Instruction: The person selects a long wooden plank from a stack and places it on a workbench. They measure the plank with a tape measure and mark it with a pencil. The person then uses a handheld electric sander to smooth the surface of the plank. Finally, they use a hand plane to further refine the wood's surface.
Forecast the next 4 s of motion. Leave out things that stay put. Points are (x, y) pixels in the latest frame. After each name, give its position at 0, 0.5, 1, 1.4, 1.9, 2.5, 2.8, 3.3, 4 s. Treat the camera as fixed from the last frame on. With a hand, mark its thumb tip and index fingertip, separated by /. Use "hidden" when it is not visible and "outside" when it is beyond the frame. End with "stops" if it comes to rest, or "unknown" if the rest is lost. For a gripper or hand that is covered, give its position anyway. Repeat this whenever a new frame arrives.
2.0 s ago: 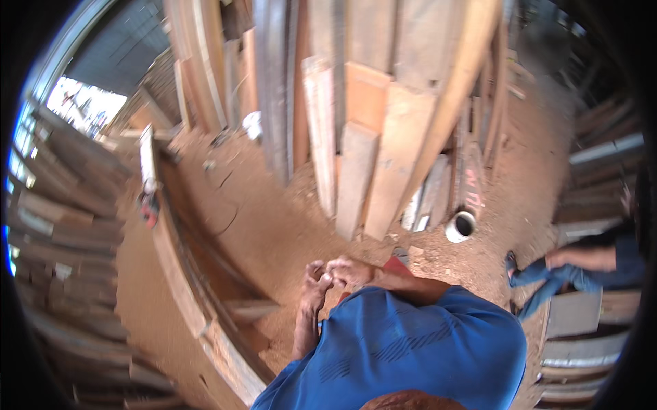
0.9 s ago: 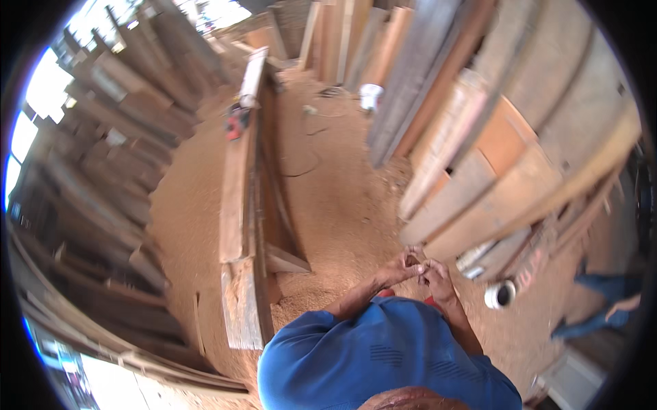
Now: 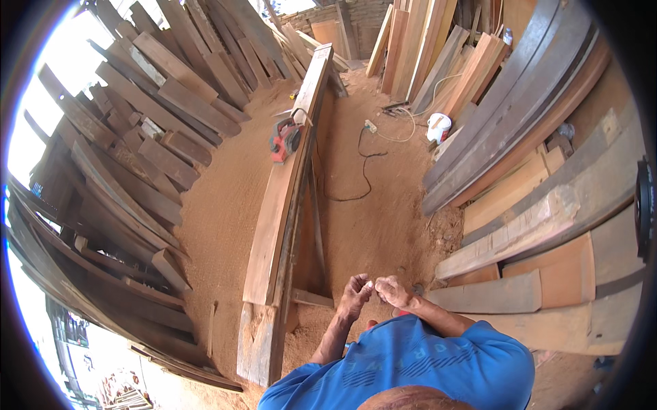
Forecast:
left hand: (371, 283)/(368, 277) (379, 223)/(380, 220) (366, 160)/(367, 156) (372, 118)/(370, 116) (391, 95)/(390, 92) (438, 84)/(437, 85) (450, 82)/(449, 86) (464, 92)/(466, 92) (447, 84)/(450, 86)
right hand: (376, 285)/(378, 295) (397, 215)/(395, 222) (415, 181)/(414, 186) (439, 208)/(440, 209) (440, 146)/(442, 152) (528, 87)/(539, 89) (556, 95)/(568, 113) (556, 100)/(565, 121) (561, 107)/(568, 124)

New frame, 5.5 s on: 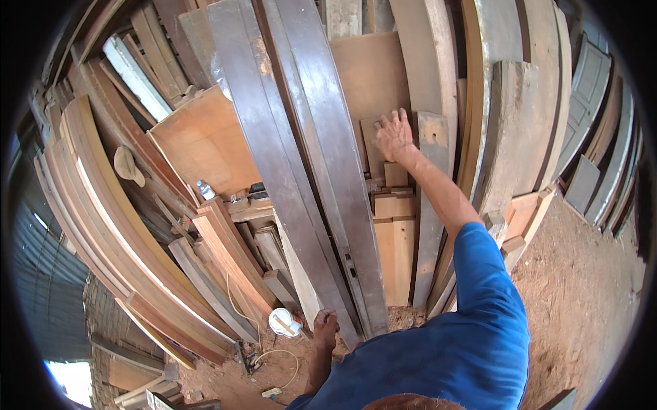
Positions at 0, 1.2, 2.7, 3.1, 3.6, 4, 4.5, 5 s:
left hand: (335, 313)/(334, 312) (424, 157)/(401, 146) (389, 317)/(389, 318) (375, 332)/(375, 331) (349, 329)/(350, 326) (330, 328)/(332, 326) (313, 338)/(318, 337) (344, 371)/(347, 372)
right hand: (380, 140)/(382, 124) (512, 108)/(514, 89) (521, 104)/(525, 89) (511, 111)/(517, 96) (363, 311)/(362, 307) (326, 319)/(328, 318) (311, 343)/(307, 336) (348, 379)/(334, 377)

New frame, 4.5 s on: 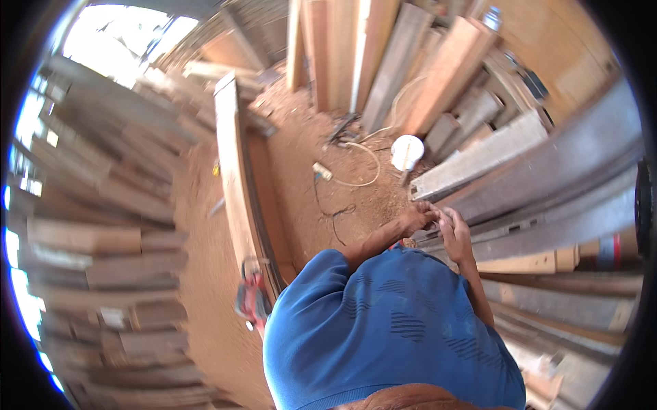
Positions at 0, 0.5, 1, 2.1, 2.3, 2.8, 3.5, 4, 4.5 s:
red and grey electric planer: (251, 301) (251, 301) (251, 301) (250, 303) (256, 305) (261, 307) (250, 288) (182, 181) (202, 123)
left hand: (436, 211)/(438, 215) (412, 260)/(410, 261) (383, 261)/(380, 259) (250, 292)/(259, 292) (246, 300)/(252, 295) (249, 311)/(252, 307) (239, 297)/(242, 292) (187, 193)/(192, 184) (204, 124)/(208, 129)
right hand: (441, 220)/(443, 210) (415, 277)/(409, 260) (384, 273)/(378, 260) (291, 230)/(292, 224) (275, 215)/(276, 210) (261, 178)/(264, 175) (213, 185)/(218, 183) (191, 181)/(196, 184) (217, 130)/(220, 134)

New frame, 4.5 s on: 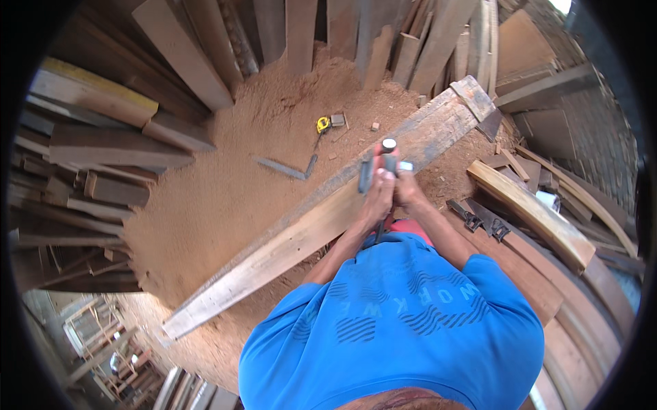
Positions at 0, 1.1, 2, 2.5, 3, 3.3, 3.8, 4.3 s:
red and grey electric planer: (385, 172) (441, 123) (425, 138) stops
long light wooden plank with a dark grooved edge: (303, 236) (298, 240) (279, 257) (281, 264) (263, 257) (259, 248) (249, 250) (252, 248)
left hand: (386, 175)/(382, 162) (320, 246)/(299, 253) (273, 268)/(277, 267) (274, 276)/(279, 278) (259, 258)/(267, 264) (257, 252)/(258, 259) (288, 268)/(292, 270) (346, 267)/(351, 268)
right hand: (384, 173)/(380, 170) (450, 123)/(454, 117) (396, 147)/(403, 145) (411, 160)/(421, 156) (339, 231)/(329, 211) (334, 221)/(327, 204) (330, 221)/(318, 201) (365, 203)/(349, 182)

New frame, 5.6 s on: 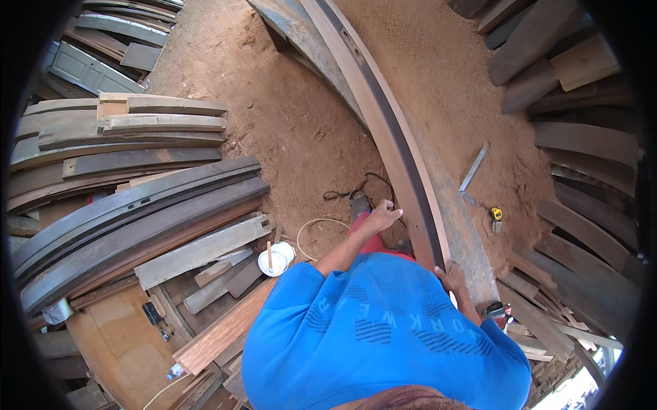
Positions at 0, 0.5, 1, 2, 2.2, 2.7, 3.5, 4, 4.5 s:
long light wooden plank with a dark grooved edge: (382, 118) (369, 114) (347, 85) (317, 73) (318, 71) (315, 69) (316, 74) (317, 51) (320, 29)
left hand: (401, 213)/(390, 207) (382, 203)/(371, 200) (390, 218)/(363, 200) (316, 241)/(307, 212) (310, 241)/(306, 214) (305, 234)/(307, 214) (304, 233)/(302, 213) (308, 131)/(292, 128) (314, 109)/(298, 95)
right hand: (436, 270)/(445, 268) (400, 203)/(418, 208) (374, 194)/(392, 186) (416, 183)/(425, 172) (417, 188)/(429, 179) (411, 178)/(427, 177) (410, 176)/(423, 180) (402, 130)/(411, 133) (396, 115)/(402, 120)

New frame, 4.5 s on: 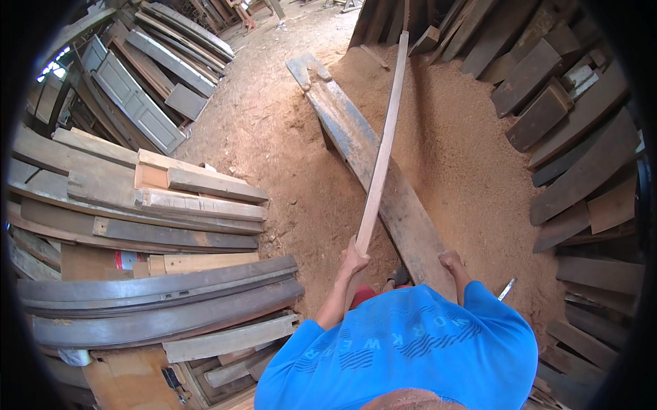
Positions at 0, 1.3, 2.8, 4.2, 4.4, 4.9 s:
long light wooden plank with a dark grooved edge: (383, 164) (386, 155) (409, 145) (461, 128) (492, 147) (516, 215)
left hand: (367, 256)/(353, 235) (354, 264)/(343, 243) (350, 242)/(358, 248) (371, 235)/(370, 241) (375, 239)/(372, 243) (382, 240)/(376, 240)
right hand: (438, 255)/(442, 258) (417, 177)/(428, 178) (414, 140)/(401, 144) (458, 140)/(439, 134) (482, 163)/(460, 156) (507, 229)/(495, 214)

